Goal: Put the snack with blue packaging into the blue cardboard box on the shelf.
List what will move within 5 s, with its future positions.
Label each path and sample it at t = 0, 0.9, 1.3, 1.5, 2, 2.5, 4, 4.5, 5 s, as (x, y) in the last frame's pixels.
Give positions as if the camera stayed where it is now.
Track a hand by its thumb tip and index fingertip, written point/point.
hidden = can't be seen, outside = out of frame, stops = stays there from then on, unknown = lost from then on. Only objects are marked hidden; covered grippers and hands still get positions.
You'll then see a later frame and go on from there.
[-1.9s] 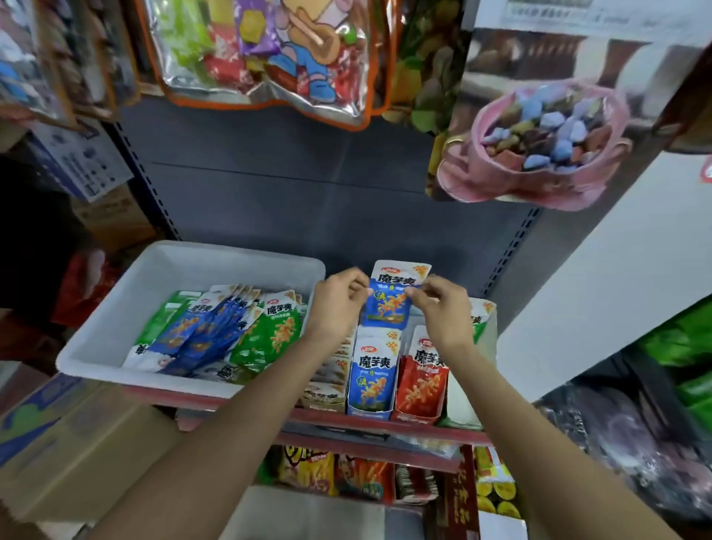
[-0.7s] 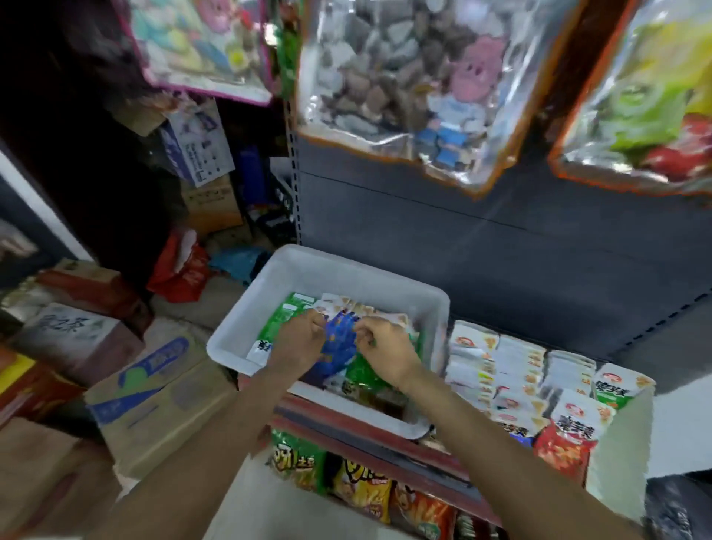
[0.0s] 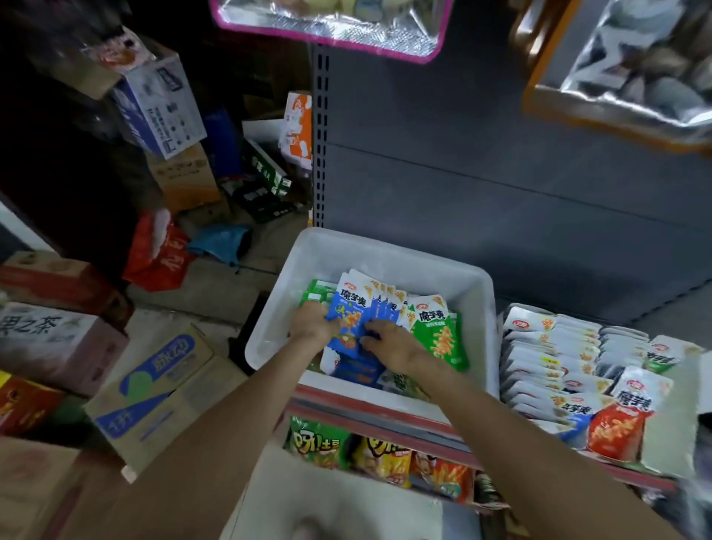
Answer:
blue snack packet: (349, 314) (552, 307) (627, 335) (612, 344) (605, 355) (579, 375) hidden hidden hidden
blue snack packet: hidden hidden hidden hidden (423, 331) (423, 331) (410, 287) (618, 319) (631, 348)
left hand: (343, 320)/(333, 327) (528, 311)/(524, 299) (602, 340)/(590, 329) (598, 337)/(587, 317) (592, 338)/(597, 327) (575, 345)/(575, 333) (381, 303)/(373, 300) (581, 310)/(579, 295) (594, 327)/(588, 324)
right hand: (362, 334)/(364, 327) (558, 324)/(567, 320) (632, 350)/(643, 351) (618, 362)/(649, 370) (611, 352)/(613, 352) (588, 356)/(579, 346) (427, 303)/(427, 301) (608, 324)/(616, 326) (620, 345)/(640, 358)

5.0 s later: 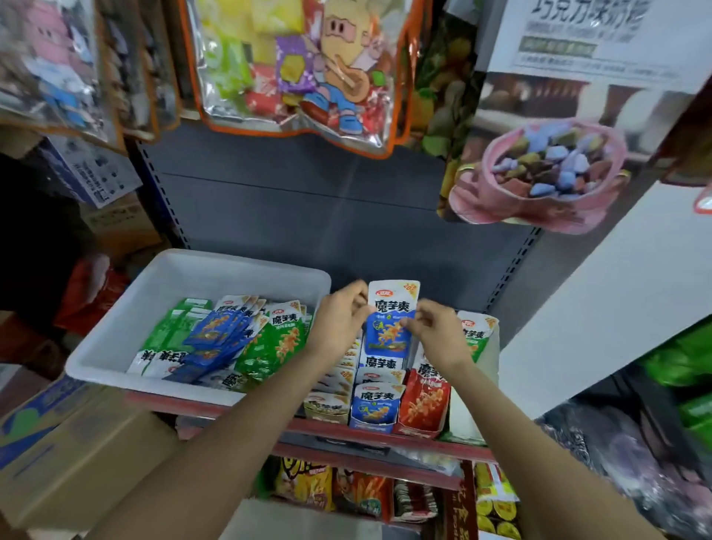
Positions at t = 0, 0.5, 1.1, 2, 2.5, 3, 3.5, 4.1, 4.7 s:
blue snack packet: (389, 318) (384, 340) hidden hidden hidden hidden hidden hidden hidden
blue snack packet: (215, 322) (215, 322) (215, 322) (203, 323) (220, 305) (364, 290) (385, 340) hidden hidden
left hand: (370, 305)/(365, 303) (372, 318)/(378, 313) (327, 313)/(332, 309) (199, 334)/(177, 339) (193, 314)/(194, 323) (333, 296)/(334, 285) (374, 335)/(366, 336) (292, 318)/(296, 312) (199, 329)/(190, 338)
right hand: (403, 320)/(414, 329) (399, 328)/(398, 311) (359, 322)/(348, 316) (206, 356)/(217, 340) (230, 318)/(236, 309) (379, 302)/(375, 300) (397, 327)/(393, 321) (324, 317)/(312, 312) (206, 348)/(218, 340)

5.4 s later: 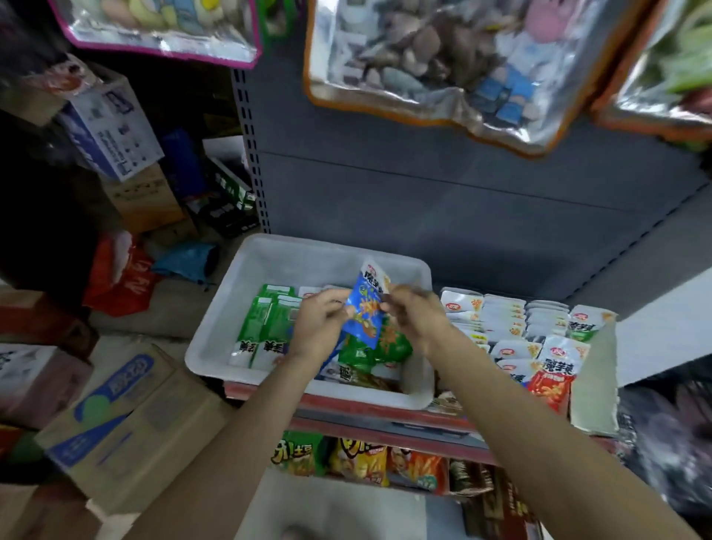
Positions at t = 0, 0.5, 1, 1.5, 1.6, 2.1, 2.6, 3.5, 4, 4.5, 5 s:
blue snack packet: (366, 303) (515, 292) (528, 311) (515, 330) (508, 337) hidden hidden hidden hidden hidden hidden
blue snack packet: hidden hidden (366, 325) (366, 325) (366, 325) (342, 319) (321, 314) (552, 277) (557, 325) (524, 333) hidden
left hand: (349, 309)/(353, 297) (478, 318)/(480, 304) (509, 342)/(501, 327) (504, 332)/(501, 311) (502, 333)/(499, 312) (355, 326)/(355, 314) (308, 325)/(294, 339) (461, 316)/(463, 300) (514, 350)/(510, 337) (503, 343)/(502, 328) (322, 329)/(320, 317)
right hand: (387, 289)/(388, 292) (523, 298)/(529, 293) (531, 327)/(531, 309) (524, 320)/(518, 319) (519, 324)/(508, 326) (403, 314)/(388, 300) (323, 342)/(330, 332) (543, 271)/(546, 272) (529, 320)/(535, 322) (521, 316)/(505, 322) (360, 328)/(350, 309)

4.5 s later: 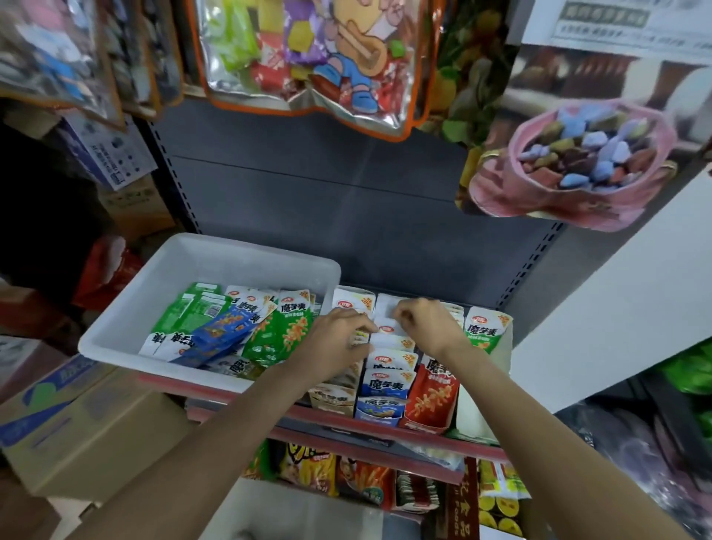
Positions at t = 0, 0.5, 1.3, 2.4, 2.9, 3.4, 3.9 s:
blue snack packet: (228, 325) (228, 325) (237, 308) (405, 300) (395, 310) (392, 325) hidden
left hand: (374, 340)/(378, 326) (212, 322)/(217, 311) (213, 316)/(212, 314) (385, 345)/(382, 341) (379, 338)/(382, 335) (363, 333)/(371, 325) (217, 324)/(216, 315)
right hand: (407, 316)/(394, 322) (247, 322)/(246, 304) (230, 328)/(244, 308) (411, 293)/(412, 305) (402, 314)/(424, 325) (395, 319)/(392, 319) (235, 326)/(239, 304)

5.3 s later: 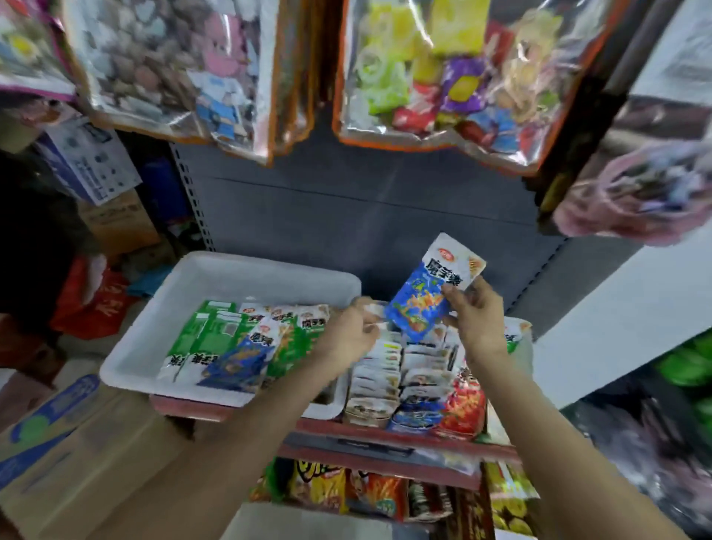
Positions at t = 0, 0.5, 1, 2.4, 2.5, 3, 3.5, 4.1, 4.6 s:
blue snack packet: (434, 286) (450, 311) (427, 330) hidden hidden hidden hidden hidden hidden
blue snack packet: (247, 356) (247, 356) (247, 356) (283, 312) (310, 309) (475, 281) (434, 323) hidden hidden
left hand: (373, 326)/(373, 310) (391, 348)/(416, 343) (393, 343)/(412, 332) (253, 317)/(249, 326) (279, 317)/(274, 323) (423, 332)/(421, 308) (422, 336)/(424, 341) (355, 326)/(363, 326) (241, 375)/(212, 370)
right hand: (446, 286)/(444, 279) (454, 312)/(454, 312) (439, 324)/(437, 335) (288, 313)/(301, 309) (316, 303)/(318, 295) (477, 273)/(484, 296) (435, 327)/(446, 329) (382, 308)/(370, 298) (240, 369)/(248, 367)

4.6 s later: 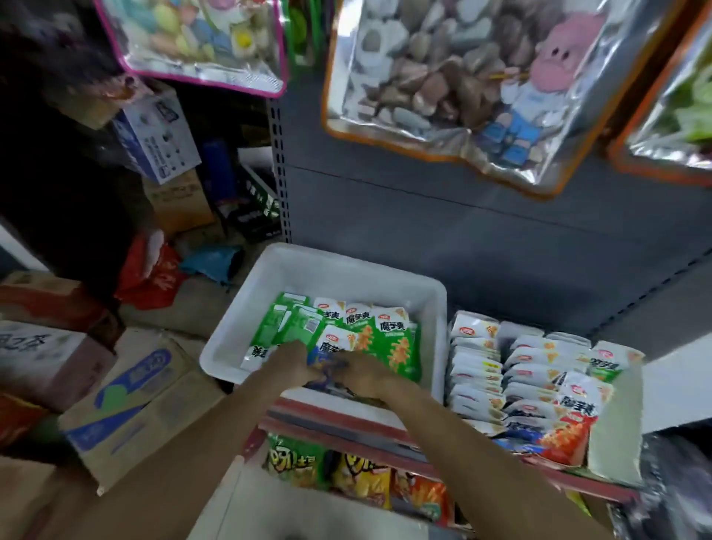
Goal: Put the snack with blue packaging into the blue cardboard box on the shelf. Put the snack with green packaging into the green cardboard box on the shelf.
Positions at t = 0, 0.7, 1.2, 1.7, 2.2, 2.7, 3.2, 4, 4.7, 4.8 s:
blue snack packet: (330, 351) (469, 296) (576, 316) (545, 328) (527, 339) hidden hidden hidden hidden hidden
gold snack packet: hidden hidden (341, 372) (341, 372) (341, 372) (341, 372) (338, 365) (396, 330) (517, 301) (503, 305)
left hand: (326, 375)/(303, 369) (417, 323)/(413, 314) (525, 367)/(519, 345) (523, 359)/(521, 358) (523, 358)/(521, 349) (485, 352)/(490, 344) (343, 369)/(325, 362) (375, 315)/(371, 307) (441, 351)/(460, 341) (439, 353)/(461, 343)
right hand: (330, 370)/(333, 367) (468, 298)/(473, 291) (584, 315)/(593, 318) (559, 326)/(560, 345) (548, 330)/(533, 330) (539, 326)/(518, 314) (368, 373)/(367, 347) (402, 328)/(405, 324) (526, 303)/(528, 288) (512, 310)/(512, 293)

